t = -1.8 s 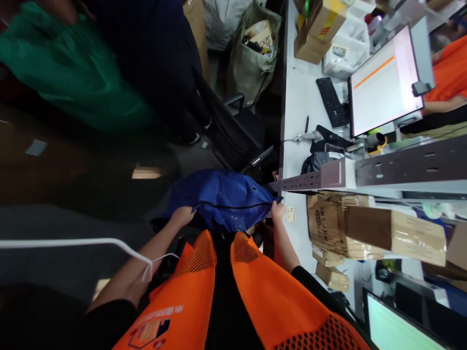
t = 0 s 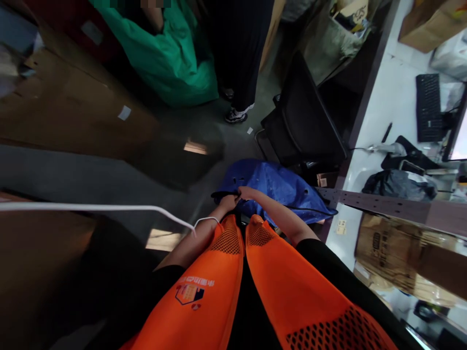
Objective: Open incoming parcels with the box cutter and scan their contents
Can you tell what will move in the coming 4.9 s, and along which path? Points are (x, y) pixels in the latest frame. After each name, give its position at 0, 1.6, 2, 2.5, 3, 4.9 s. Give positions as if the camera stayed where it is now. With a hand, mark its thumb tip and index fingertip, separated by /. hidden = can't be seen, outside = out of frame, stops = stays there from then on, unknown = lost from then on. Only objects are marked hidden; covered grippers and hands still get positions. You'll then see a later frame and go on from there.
left hand: (243, 200)/(238, 200) (237, 189)/(232, 190) (237, 187)/(232, 189) (235, 188)/(230, 189) (238, 192)/(233, 187) (254, 173)/(257, 168)
right hand: (236, 196)/(239, 194) (237, 194)/(240, 193) (237, 191)/(240, 192) (236, 193)/(240, 192) (240, 195)/(243, 193) (238, 217)/(242, 220)

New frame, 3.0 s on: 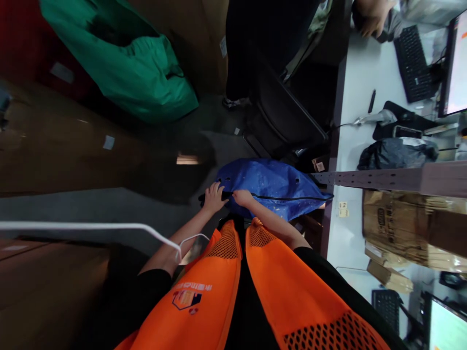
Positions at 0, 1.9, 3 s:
left hand: (228, 197)/(223, 192) (241, 174)/(243, 168) (268, 150)/(265, 145)
right hand: (231, 199)/(234, 196) (233, 221)/(240, 223) (250, 254)/(249, 259)

